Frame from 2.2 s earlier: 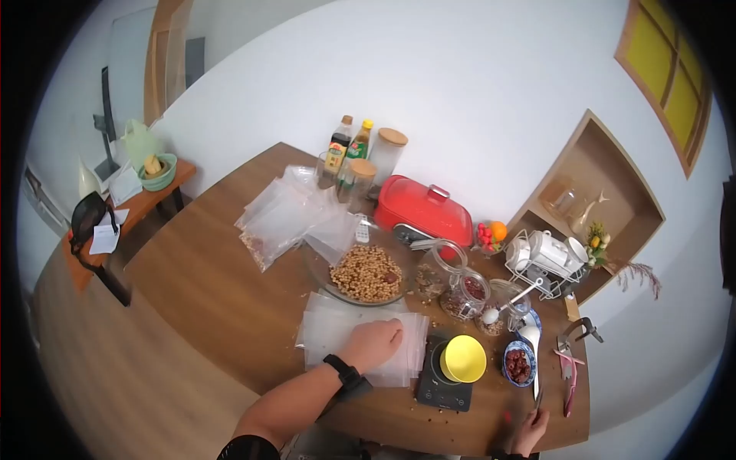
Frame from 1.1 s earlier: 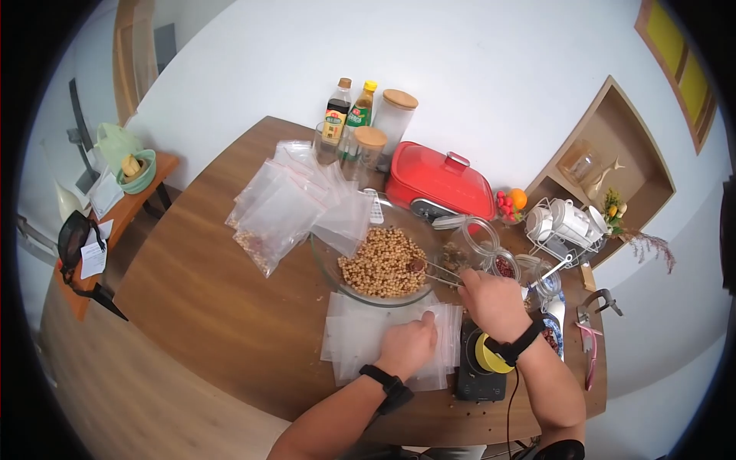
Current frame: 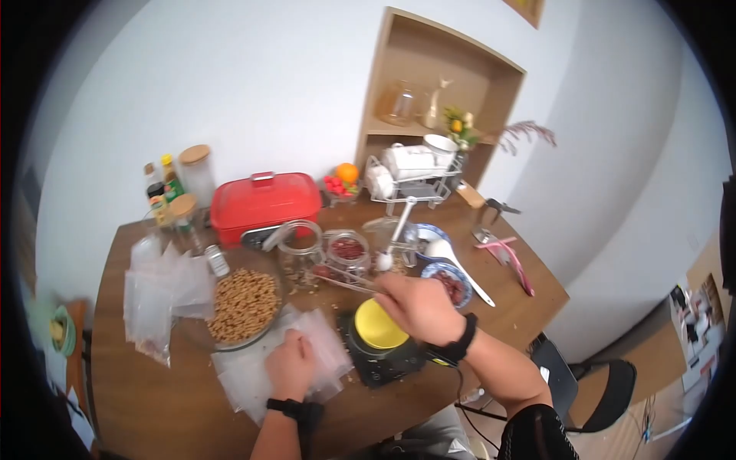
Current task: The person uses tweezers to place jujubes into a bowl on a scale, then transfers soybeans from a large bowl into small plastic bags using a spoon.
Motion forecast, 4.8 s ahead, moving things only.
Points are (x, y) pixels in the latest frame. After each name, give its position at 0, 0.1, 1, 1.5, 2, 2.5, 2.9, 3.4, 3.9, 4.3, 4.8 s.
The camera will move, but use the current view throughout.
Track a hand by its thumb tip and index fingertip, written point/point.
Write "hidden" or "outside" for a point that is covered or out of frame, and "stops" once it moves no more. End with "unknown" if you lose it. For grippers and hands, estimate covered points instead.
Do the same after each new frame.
metal tweezers: (347, 281) (412, 285) (483, 301) (477, 305) (488, 316) stops
dried red jujube: (321, 271) (390, 273) hidden hidden hidden hidden hidden hidden hidden hidden hidden
clear zip bag with a little filling: hidden hidden hidden hidden hidden (142, 322) (140, 304) (137, 314) (320, 422) (401, 425) (396, 447)
left hand: (304, 340)/(301, 340) (304, 342)/(301, 341) (302, 338)/(297, 337) (304, 342)/(299, 340) (303, 342)/(298, 339) (297, 350)/(293, 341) (169, 338)/(146, 326) (127, 351)/(122, 345) (293, 444)/(299, 440) (355, 437)/(359, 431) outside/(327, 450)
right hand: (382, 297)/(381, 285) (443, 303)/(442, 291) (500, 313)/(501, 308) (488, 320)/(492, 314) (489, 328)/(490, 322) (452, 355)/(453, 359) (452, 356)/(453, 358) (453, 356)/(454, 359) (430, 383)/(429, 368) (421, 410)/(425, 395) (434, 408)/(402, 377)

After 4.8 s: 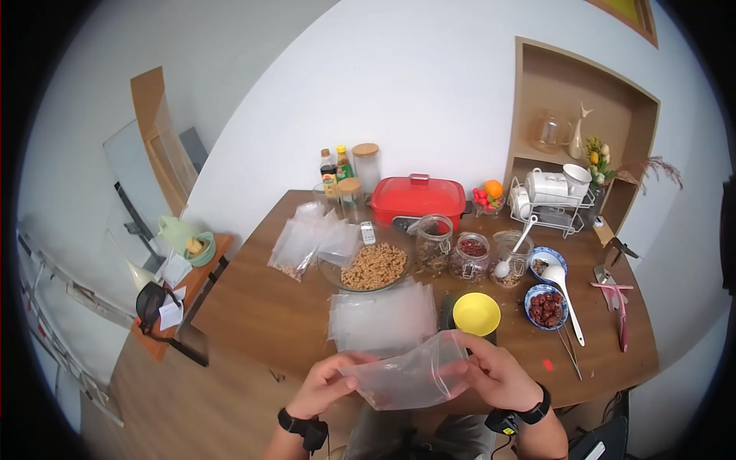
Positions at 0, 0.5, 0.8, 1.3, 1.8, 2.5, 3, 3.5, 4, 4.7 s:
metal tweezers: (570, 353) (570, 353) (570, 353) (570, 353) (570, 353) (570, 353) (570, 353) (567, 345) (557, 318) (384, 267)
clear zip bag with a little filling: (408, 375) (422, 345) (332, 267) (346, 245) (344, 233) (355, 285) (383, 317) stops
left hand: (354, 382)/(367, 366) (383, 358)/(397, 357) (308, 282)/(321, 286) (342, 245)/(339, 254) (336, 229)/(335, 235) (325, 291)/(338, 295) (358, 322)/(341, 307) (405, 331)/(392, 314) (393, 333)/(369, 311) (395, 333)/(371, 308)
right hand: (458, 371)/(449, 333) (473, 356)/(475, 312) (531, 364)/(533, 351) (527, 378)/(528, 370) (528, 378)/(528, 370) (526, 379)/(527, 369) (529, 378)/(530, 370) (566, 366)/(581, 349) (559, 340)/(561, 337) (394, 277)/(397, 273)

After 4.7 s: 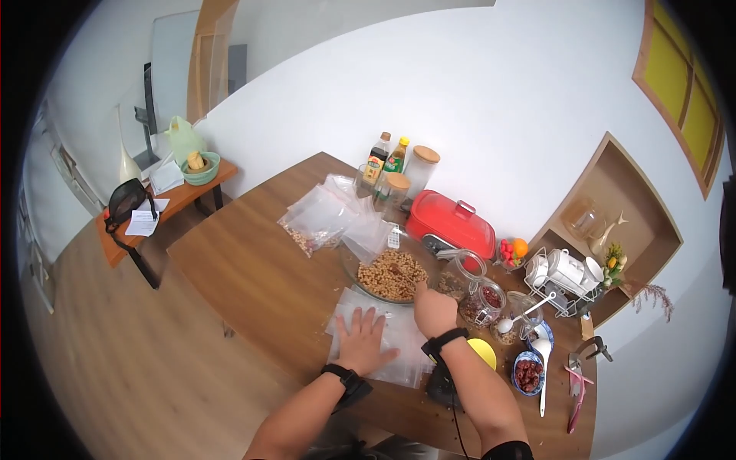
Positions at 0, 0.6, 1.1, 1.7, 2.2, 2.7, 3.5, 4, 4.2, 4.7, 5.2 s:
metal tweezers: (412, 283) (408, 282) (456, 283) (544, 391) (537, 392) (536, 410) (534, 420) stops
dried red jujube: hidden (395, 269) (445, 261) (543, 370) (534, 376) hidden hidden hidden hidden hidden hidden
clear zip bag with a little filling: hidden hidden hidden hidden hidden hidden hidden (328, 219) (328, 219) (324, 216) (323, 284)
right hand: (419, 297)/(423, 295) (415, 294)/(422, 296) (462, 304)/(468, 305) (541, 406)/(544, 407) (536, 405)/(538, 406) (534, 425)/(538, 422) (496, 425)/(497, 422) (491, 425)/(491, 420) stops

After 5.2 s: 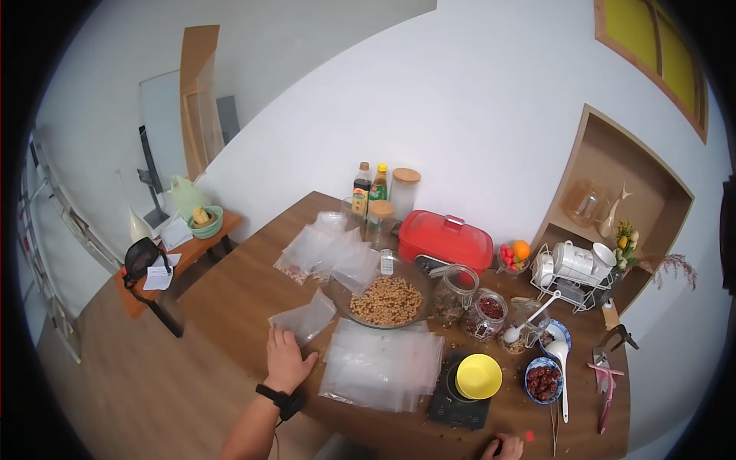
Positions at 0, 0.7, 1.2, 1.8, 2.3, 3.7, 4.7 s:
clear zip bag with a little filling: (305, 319) (299, 323) (378, 377) (407, 398) (447, 432) (437, 446) (439, 444)
left hand: (314, 355)/(292, 332) (298, 333)/(296, 334) (334, 377)/(338, 375) (392, 420)/(399, 407) (422, 442)/(438, 428) (397, 423)/(400, 426) (398, 420)/(398, 423)
right hand: (497, 441)/(499, 436) (498, 444)/(499, 440) (498, 446)/(500, 439) (476, 444)/(477, 439) (465, 423)/(447, 419) (459, 441)/(468, 427) (455, 445)/(452, 441)

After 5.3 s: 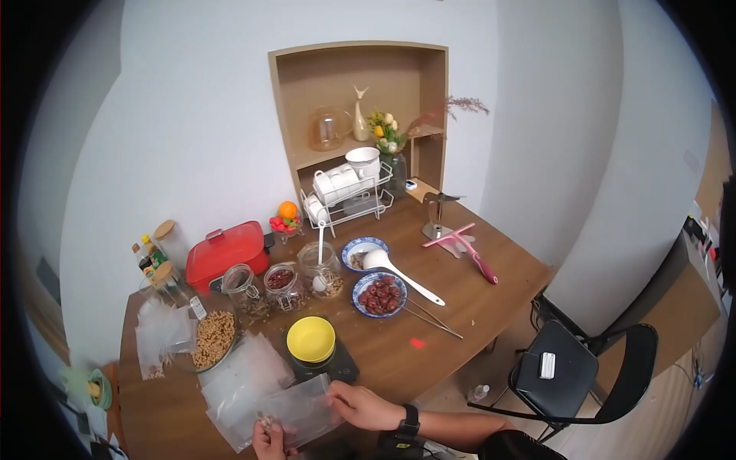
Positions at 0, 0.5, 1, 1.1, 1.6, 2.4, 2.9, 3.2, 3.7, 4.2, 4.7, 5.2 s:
clear zip bag with a little filling: (299, 412) (304, 408) (209, 379) (185, 354) (182, 332) (171, 327) (164, 342) (174, 353) (238, 392) stops
left hand: (274, 424)/(281, 426) (285, 421)/(291, 424) (192, 391)/(201, 399) (176, 375)/(183, 383) (170, 331)/(170, 340) (153, 327)/(155, 331) (155, 349)/(156, 352) (160, 362)/(164, 363) (222, 408)/(209, 405) (244, 408)/(218, 397) (202, 381)/(180, 371) (201, 379)/(189, 375)
right hand: (331, 403)/(329, 401) (341, 397)/(340, 397) (396, 362)/(391, 365) (398, 363)/(394, 366) (392, 364)/(390, 367) (392, 364)/(390, 367) stops

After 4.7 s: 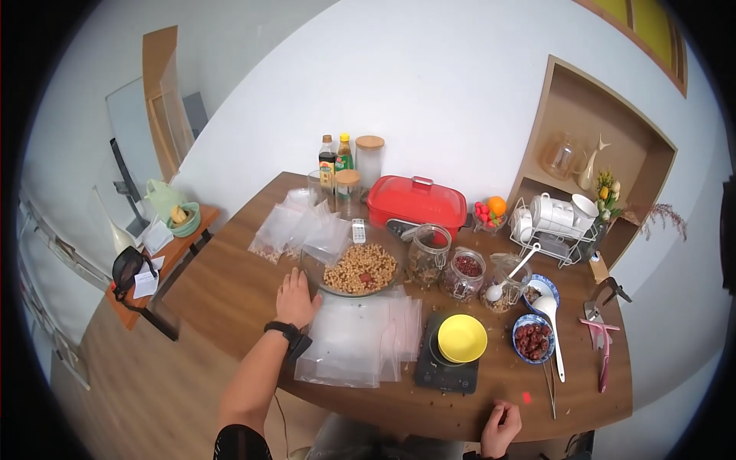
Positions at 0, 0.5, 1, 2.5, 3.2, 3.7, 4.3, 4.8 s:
left hand: (317, 297)/(301, 273) (317, 294)/(306, 282) (318, 293)/(296, 261) (323, 299)/(297, 263) (326, 328)/(304, 297) (336, 394)/(322, 338) (336, 351)/(317, 326) (336, 329)/(336, 324)

